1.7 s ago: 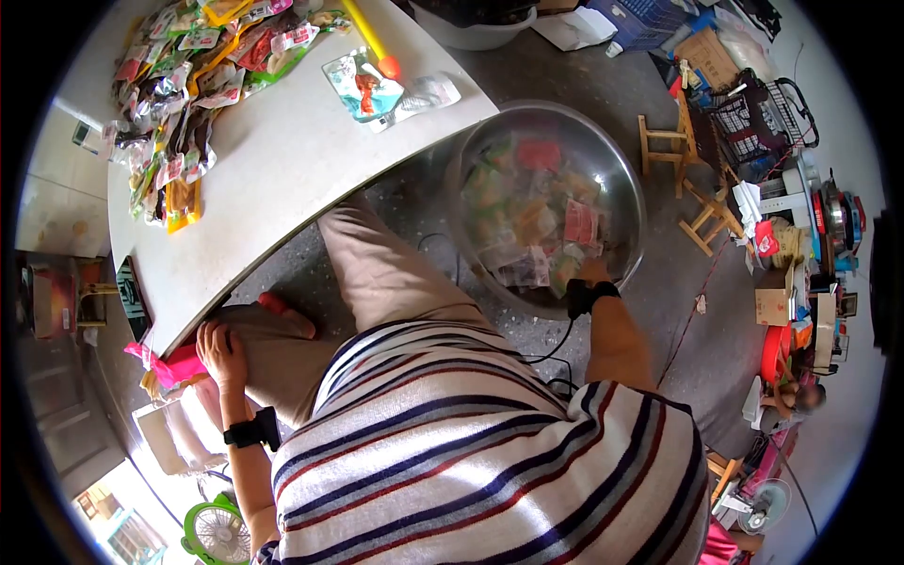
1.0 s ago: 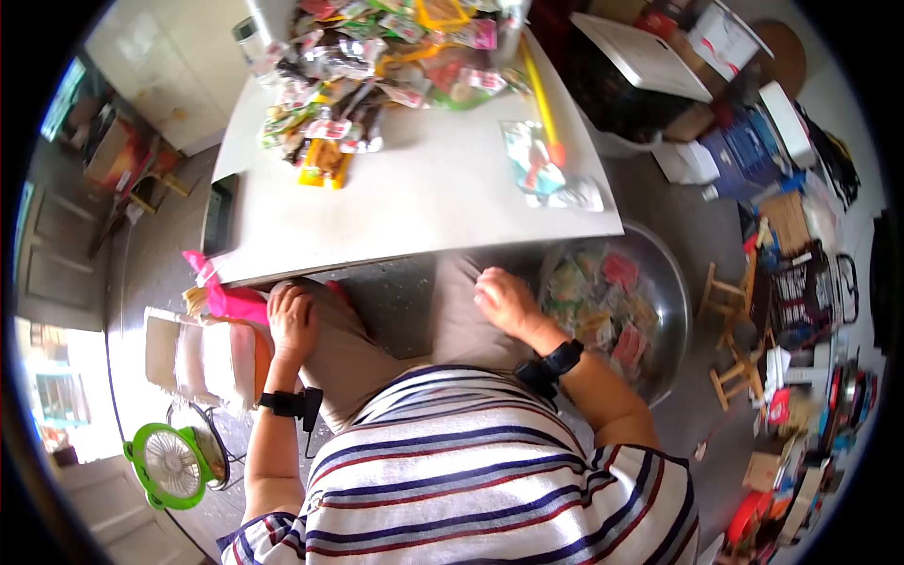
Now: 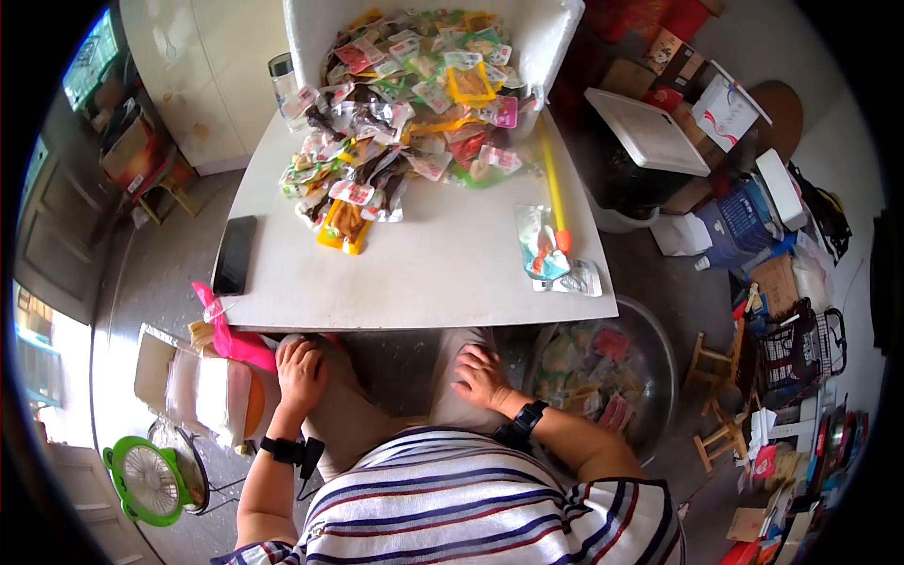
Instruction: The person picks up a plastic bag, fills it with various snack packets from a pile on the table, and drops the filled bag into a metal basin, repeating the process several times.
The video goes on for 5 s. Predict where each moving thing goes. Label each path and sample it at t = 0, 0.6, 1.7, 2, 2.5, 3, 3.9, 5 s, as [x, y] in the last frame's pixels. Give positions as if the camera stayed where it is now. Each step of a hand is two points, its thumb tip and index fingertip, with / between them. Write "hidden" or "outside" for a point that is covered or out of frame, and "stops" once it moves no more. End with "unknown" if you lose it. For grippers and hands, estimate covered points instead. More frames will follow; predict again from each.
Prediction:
yellow-edged snack packet: [345, 223] [345, 223] [345, 223] [345, 223] [345, 223] [333, 222] [570, 195] [523, 220]
left hand: [321, 363]/[318, 353] [465, 426]/[423, 422] [285, 393]/[286, 385] [299, 445]/[296, 438] [311, 364]/[307, 351] stops
right hand: [455, 385]/[460, 372] [453, 384]/[456, 372] [457, 380]/[460, 372] [456, 381]/[459, 373] [470, 234]/[470, 227] [322, 251]/[336, 215] [582, 239]/[571, 221] [550, 246]/[546, 223]

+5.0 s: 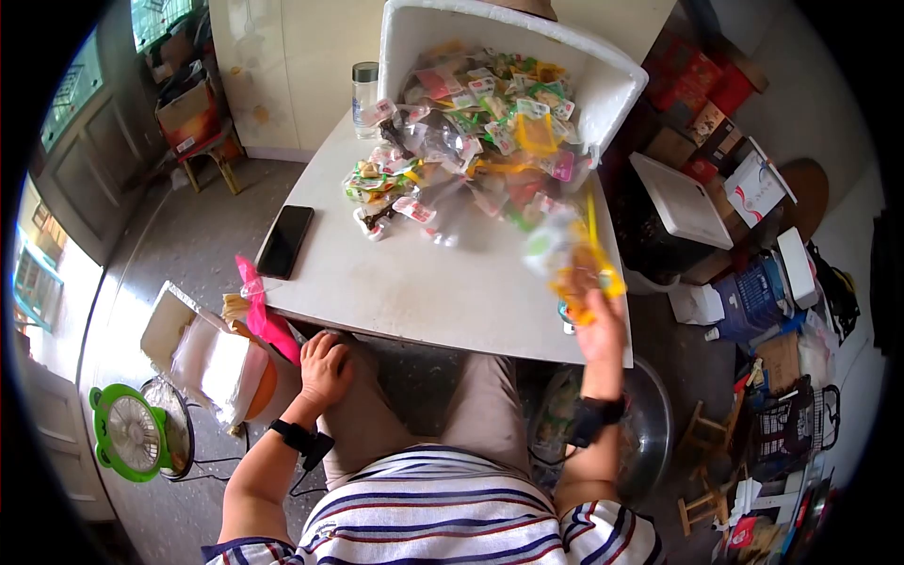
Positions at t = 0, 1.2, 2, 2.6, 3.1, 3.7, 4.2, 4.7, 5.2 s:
yellow-edged snack packet: [573, 266] [478, 278] [478, 279] [478, 281] [476, 275] [475, 276] [475, 276] [474, 274] [477, 282]
clear plastic bag: hidden hidden hidden hidden hidden [214, 364] [222, 362] [224, 372] [241, 343]
left hand: [349, 363]/[345, 348] [346, 365]/[344, 348] [344, 365]/[339, 347] [302, 361]/[294, 346] [237, 404]/[225, 392] [230, 380]/[223, 377] [233, 378]/[232, 381] [208, 368]/[206, 373] [197, 348]/[205, 348]
right hand: [597, 291]/[595, 271] [475, 311]/[486, 291] [474, 312]/[486, 290] [475, 311]/[485, 290] [476, 310]/[483, 289] [475, 310]/[482, 288] [475, 310]/[483, 288] [474, 308]/[482, 286] [454, 318]/[461, 294]

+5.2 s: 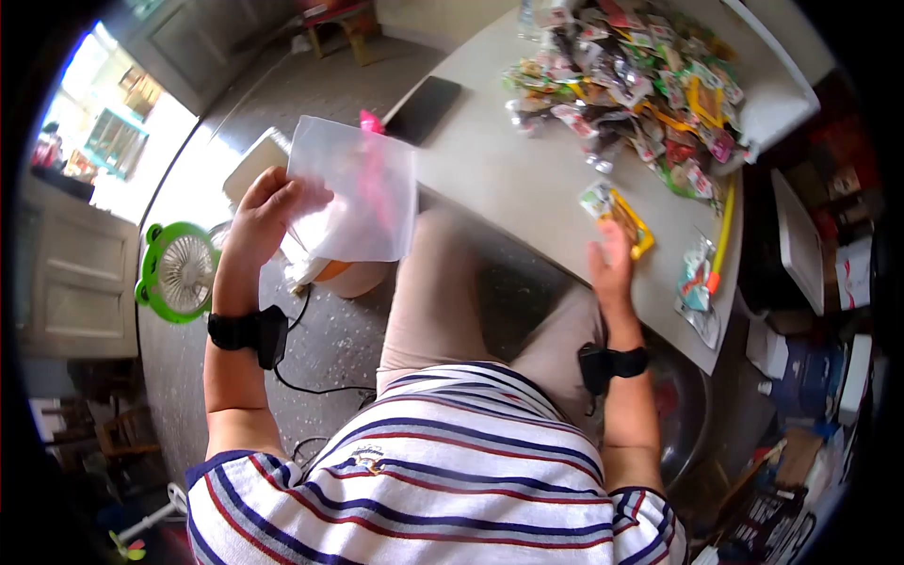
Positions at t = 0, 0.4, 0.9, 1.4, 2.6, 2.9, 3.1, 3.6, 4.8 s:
yellow-edged snack packet: [619, 219] [623, 223] [623, 223] [623, 223] [594, 255] [605, 264] [628, 268] [610, 266] [596, 253]
clear plastic bag: [353, 191] [510, 213] [542, 207] [563, 198] [556, 199] [554, 196] [558, 199] [567, 205] [575, 218]
left hand: [297, 184]/[306, 187] [441, 164]/[447, 172] [515, 175]/[512, 162] [565, 230]/[554, 224] [565, 236]/[557, 232] [562, 232]/[554, 228] [566, 231]/[558, 227] [575, 243]/[565, 241] [563, 240]/[560, 237]
right hand: [590, 245]/[605, 223] [572, 248]/[561, 240] [572, 219]/[575, 214] [584, 219]/[579, 210] [610, 243]/[625, 226] [630, 258]/[627, 245] [655, 271]/[653, 257] [638, 265]/[636, 252] [620, 255]/[621, 242]

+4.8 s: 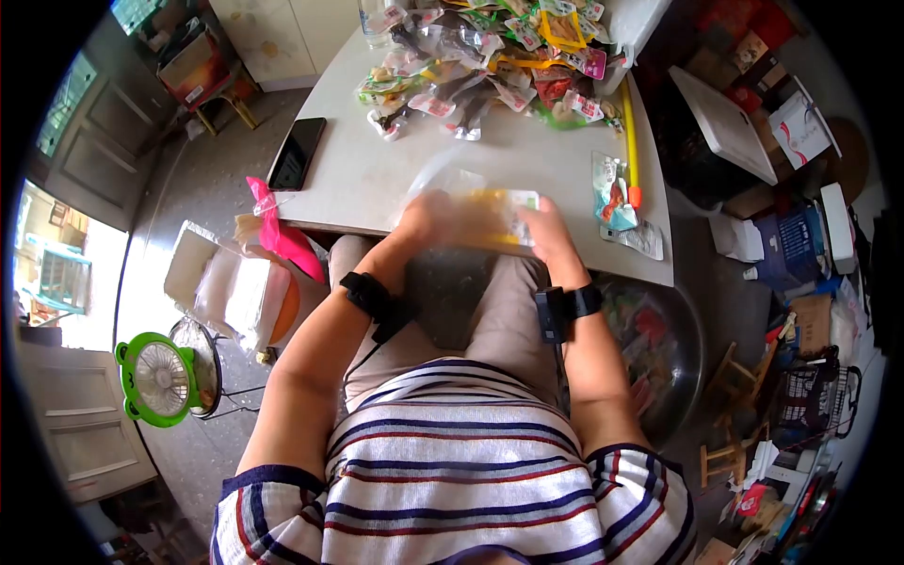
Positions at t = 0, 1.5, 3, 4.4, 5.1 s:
yellow-edged snack packet: [492, 218] [441, 189] [413, 173] [417, 166] [418, 166]
clear plastic bag: [455, 195] [422, 194] [402, 179] [407, 169] [408, 168]
yellow-edged snack packet: [561, 27] [561, 27] [561, 27] [561, 27] [545, 50]
left hand: [453, 219]/[450, 218] [377, 168]/[366, 165] [446, 220]/[443, 205] stops
right hand: [515, 210]/[512, 197] [483, 196]/[476, 196] [493, 167]/[489, 168] [574, 55]/[571, 58] [564, 74]/[558, 73]

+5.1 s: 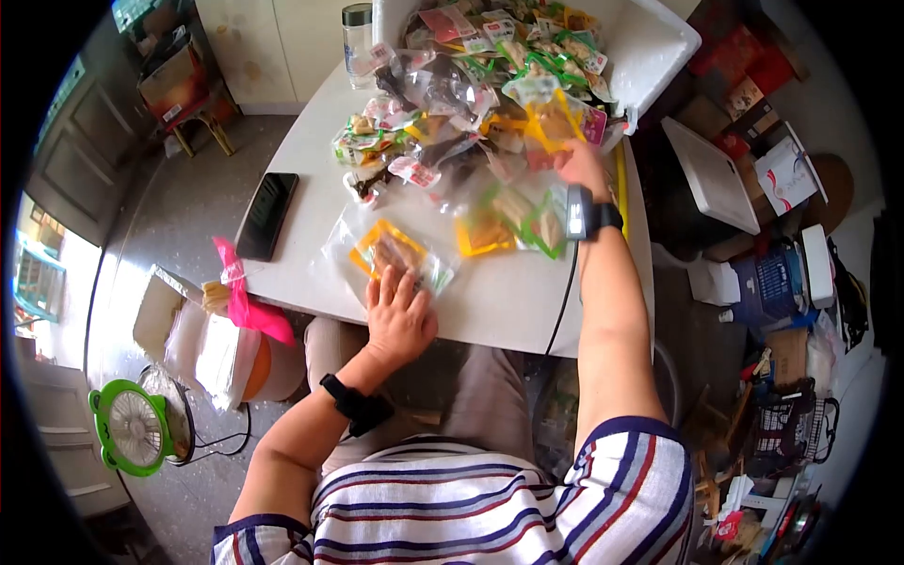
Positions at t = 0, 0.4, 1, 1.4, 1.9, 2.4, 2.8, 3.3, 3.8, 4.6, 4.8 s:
yellow-edged snack packet: [398, 258] [397, 266] [393, 286] [393, 286] [393, 286] [397, 276] [397, 279] [397, 273] [403, 275] [397, 281] [403, 285]
clear plastic bag: [387, 258] [386, 265] [373, 303] [373, 303] [373, 303] [382, 288] [387, 302] [387, 290] [393, 287] [381, 292] [384, 295]
yellow-edged snack packet: [547, 116] [527, 228] [501, 312] [479, 386] [481, 348] [494, 327] [443, 315] [396, 290] [383, 289] [374, 299] [379, 302]
yellow-edged snack packet: [489, 230] [489, 230] [489, 230] [489, 230] [489, 230] [489, 230] [489, 230] [489, 230] [486, 235] [498, 278] [485, 313]
left hand: [428, 315]/[424, 296] [428, 318]/[422, 299] [464, 340]/[465, 308] [485, 373]/[492, 366] [476, 341]/[479, 333] [424, 313]/[414, 314] [440, 321]/[430, 320] [435, 327]/[428, 329] [427, 330]/[425, 325] [440, 328]/[430, 296] [462, 340]/[462, 313]
right hand: [563, 143]/[557, 140] [567, 239]/[566, 234] [546, 287]/[537, 278] [513, 330]/[507, 313] [515, 353]/[511, 336] [520, 334]/[520, 319] [474, 309]/[468, 295] [455, 303]/[448, 291] [494, 263]/[493, 256] [526, 292]/[522, 286] [521, 320]/[513, 313]

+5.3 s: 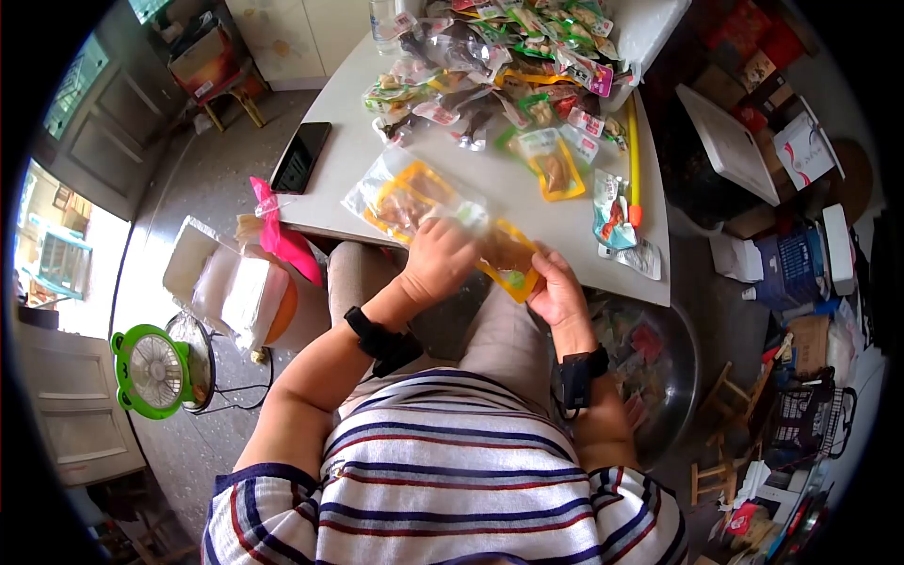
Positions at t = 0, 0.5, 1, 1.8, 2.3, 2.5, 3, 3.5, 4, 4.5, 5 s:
clear plastic bag: [411, 199] [409, 198] [411, 198] [410, 199] [410, 199] [411, 201] [440, 202] [479, 299] [643, 338] [600, 392] [595, 382]
yellow-edged snack packet: [506, 256] [524, 245] [486, 247] [407, 201] [398, 204] [400, 206] hidden hidden hidden hidden hidden
left hand: [466, 256]/[477, 243] [448, 247]/[443, 237] [444, 241]/[441, 240] [447, 261]/[449, 251] [428, 268]/[431, 247] [415, 263]/[419, 251] [392, 198]/[396, 191] [462, 283]/[473, 281] [415, 293]/[418, 290] [407, 292]/[410, 288] [407, 291]/[410, 287]
right hand: [539, 250]/[530, 240] [548, 262]/[549, 249] [510, 249]/[506, 233] [462, 228]/[461, 224] [448, 239]/[446, 241] [477, 229]/[477, 216] [499, 189]/[499, 184] [530, 303]/[528, 284] [656, 346]/[654, 343] [626, 388]/[627, 389] [623, 378]/[623, 376]

